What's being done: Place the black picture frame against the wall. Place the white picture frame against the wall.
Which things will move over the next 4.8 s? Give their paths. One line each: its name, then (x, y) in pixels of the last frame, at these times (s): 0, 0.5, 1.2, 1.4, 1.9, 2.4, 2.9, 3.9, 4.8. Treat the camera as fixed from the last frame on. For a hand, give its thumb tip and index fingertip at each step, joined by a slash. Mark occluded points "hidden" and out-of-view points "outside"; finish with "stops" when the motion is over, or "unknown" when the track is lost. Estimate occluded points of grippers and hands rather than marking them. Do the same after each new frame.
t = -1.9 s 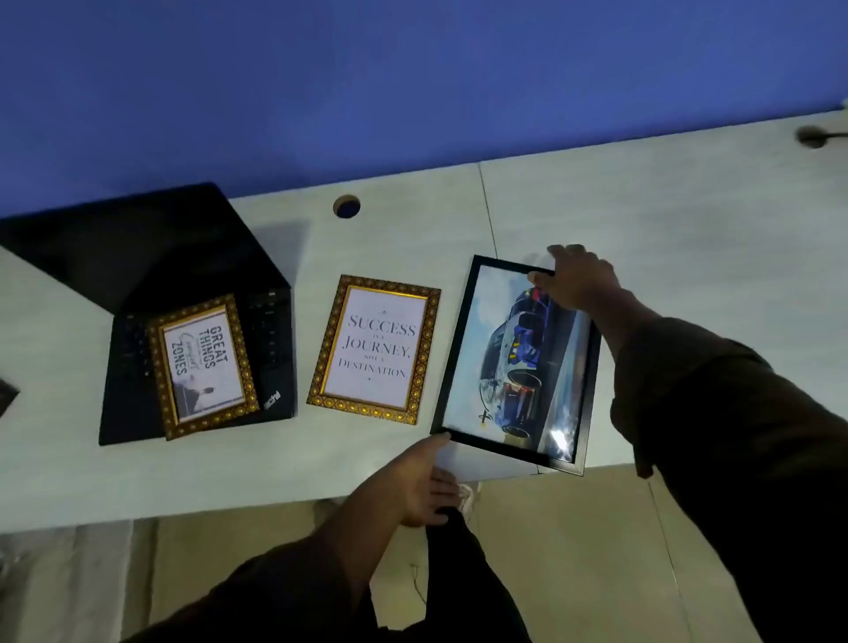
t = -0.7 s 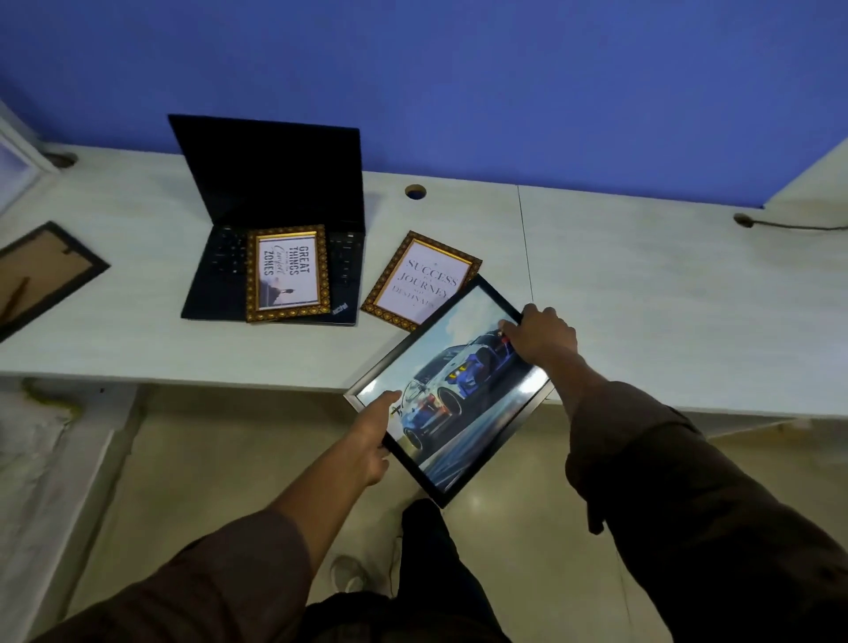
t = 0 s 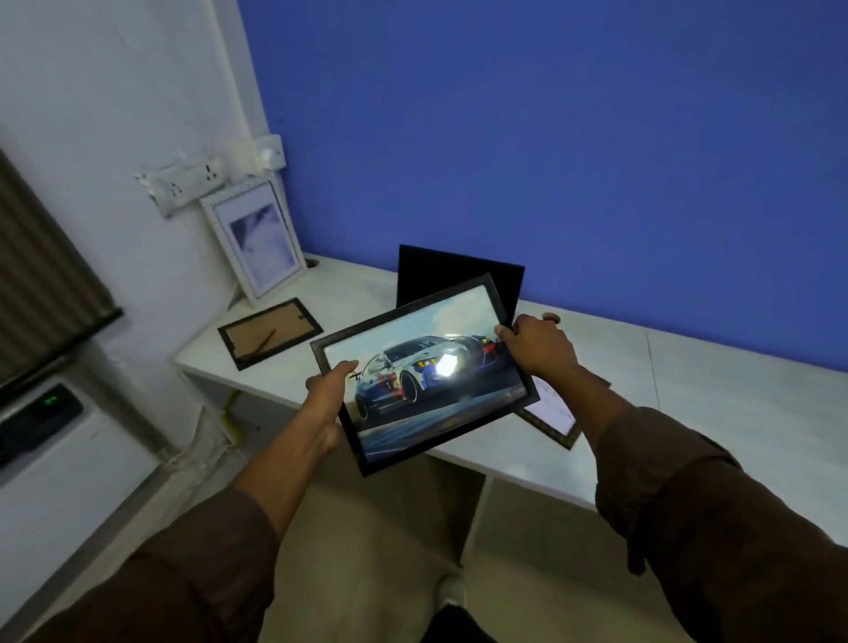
black picture frame with race car photo: (424, 375) (337, 267) (320, 159) (329, 168) (357, 219) (380, 240) stops
white patterned picture frame, Small Steps print: (257, 239) (257, 239) (257, 239) (257, 239) (257, 239) (257, 239) (257, 239) (257, 239) (252, 205)
left hand: (361, 356)/(348, 375) (271, 242)/(252, 255) (265, 146)/(249, 144) (282, 159)/(266, 158) (315, 213)/(319, 213) (340, 232)/(339, 225) (344, 228)/(330, 227) (246, 268)/(227, 275) (233, 255)/(236, 257)
right hand: (500, 325)/(516, 336) (410, 242)/(428, 261) (376, 148)/(393, 157) (378, 157)/(398, 167) (390, 217)/(405, 230) (402, 247)/(419, 255) (404, 237)/(426, 244) (289, 216)/(303, 207) (294, 213)/(302, 213)

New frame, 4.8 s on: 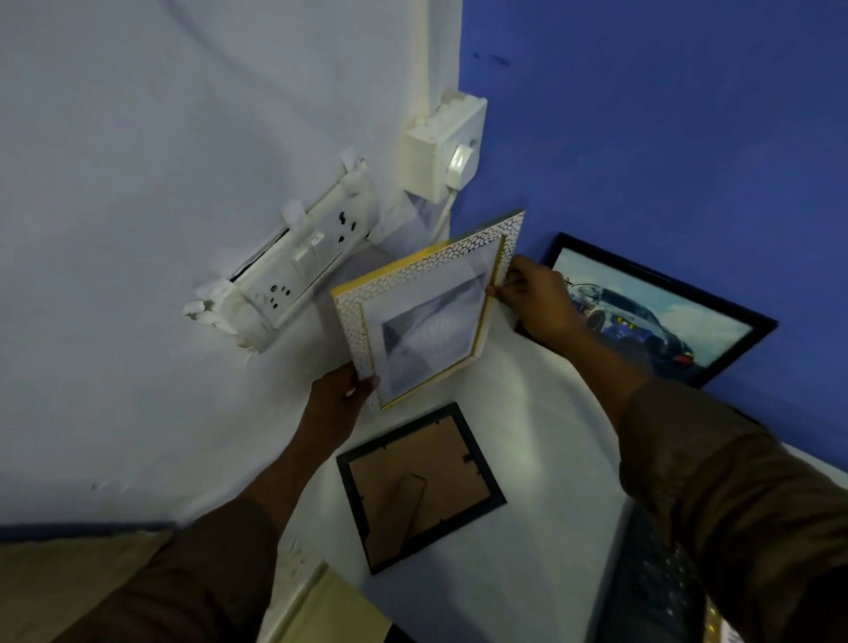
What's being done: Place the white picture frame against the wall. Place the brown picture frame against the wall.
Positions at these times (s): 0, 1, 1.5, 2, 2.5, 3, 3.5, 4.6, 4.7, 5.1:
white patterned picture frame, Small Steps print: (429, 318) (619, 519) outside outside outside outside outside outside stops
left hand: (373, 381)/(376, 377) outside/(781, 635) outside unknown
right hand: (489, 292)/(505, 289) outside outside unknown

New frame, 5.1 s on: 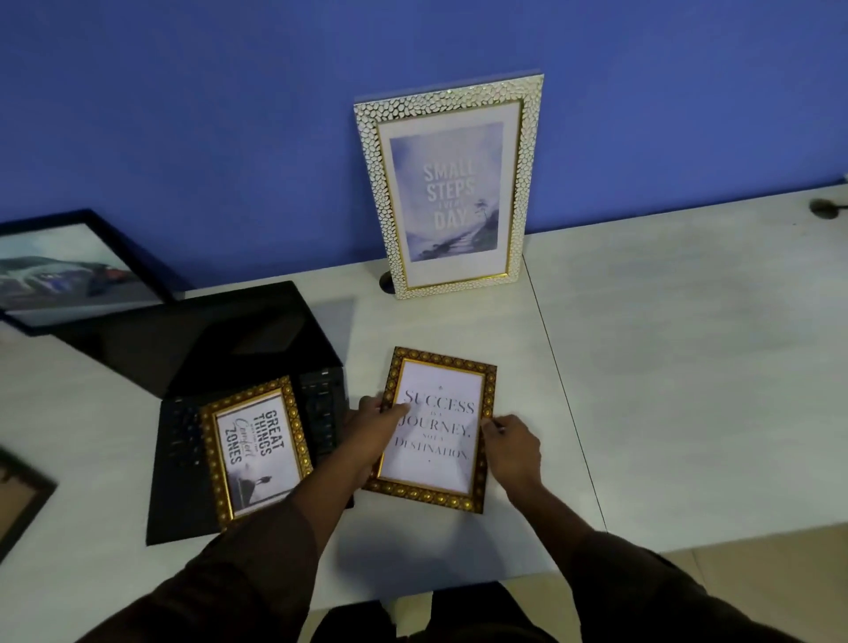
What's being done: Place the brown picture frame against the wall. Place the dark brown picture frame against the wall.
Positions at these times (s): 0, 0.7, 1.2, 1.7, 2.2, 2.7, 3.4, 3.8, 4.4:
brown and gold picture frame, Success Is a Journey print: (435, 428) (194, 524) outside outside outside outside outside stops
dark brown picture frame, Stay Focused print: (19, 497) (19, 497) (19, 497) (19, 497) (19, 497) (19, 497) (19, 497) (5, 531) outside
left hand: (407, 403)/(392, 407) (63, 604)/(67, 586) outside outside outside outside outside outside outside
right hand: (488, 422)/(489, 429) (220, 513)/(232, 516) outside outside outside outside outside outside outside

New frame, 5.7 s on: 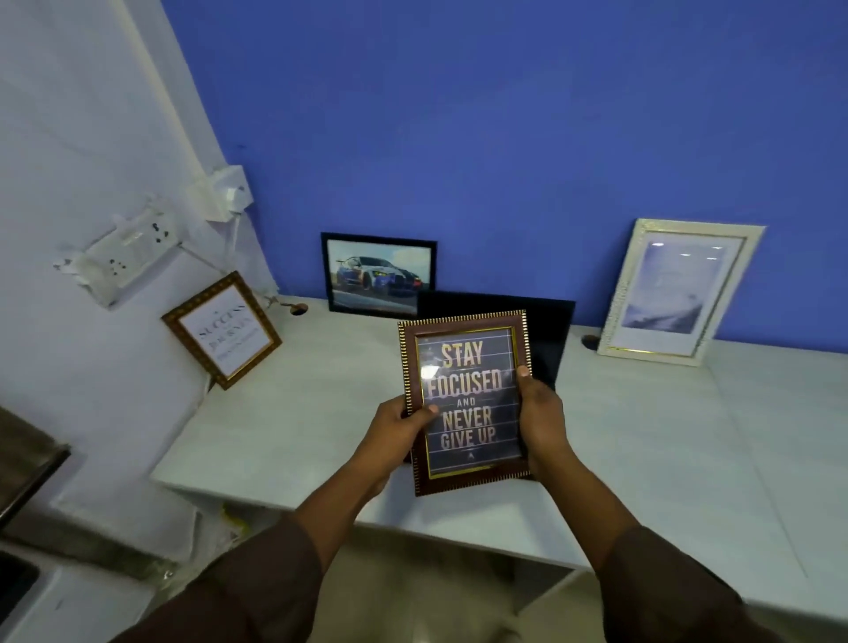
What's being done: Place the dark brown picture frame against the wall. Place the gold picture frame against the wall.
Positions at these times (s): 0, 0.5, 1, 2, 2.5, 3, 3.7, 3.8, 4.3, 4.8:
dark brown picture frame, Stay Focused print: (468, 400) (601, 392) (666, 400) (687, 412) stops
gold picture frame, Great Things print: (485, 405) (485, 405) (485, 405) (485, 405) (485, 405) (491, 427) (489, 438) (484, 436) (407, 400) (340, 371)
left hand: (434, 402)/(441, 398) (554, 344)/(587, 370) (638, 350)/(661, 368) (601, 371)/(611, 393) (459, 398)/(475, 419) (434, 405)/(442, 425) (469, 397)/(476, 407) (464, 397)/(474, 408) (369, 363)/(410, 370) (294, 340)/(324, 338)
right hand: (523, 369)/(506, 385) (680, 370)/(653, 382) (760, 393)/(719, 385) (755, 459)/(727, 471) (585, 441)/(561, 453) (529, 415)/(517, 431) (516, 414)/(517, 415) (511, 406)/(511, 408) (443, 364)/(435, 359) (377, 318)/(373, 324)

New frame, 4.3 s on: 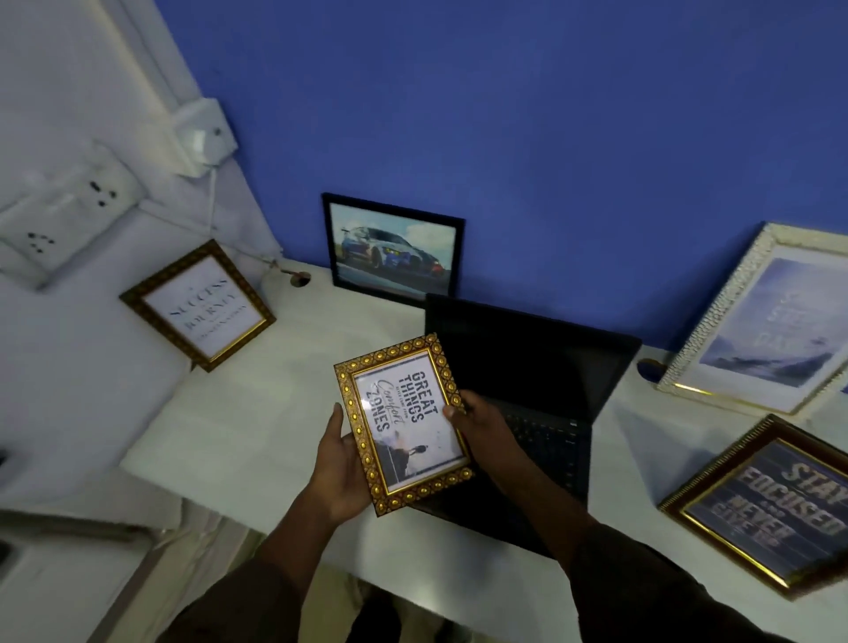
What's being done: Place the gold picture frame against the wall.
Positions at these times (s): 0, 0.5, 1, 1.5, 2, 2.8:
gold picture frame, Great Things print: (405, 423) (328, 377) (311, 339) (303, 363) stops
left hand: (349, 402)/(403, 412) (255, 361)/(298, 356) (232, 321)/(276, 321) unknown
right hand: (447, 409)/(437, 402) (367, 339)/(364, 342) (333, 316)/(342, 312) (311, 285)/(308, 299) (300, 274)/(300, 287) (308, 297)/(308, 310)

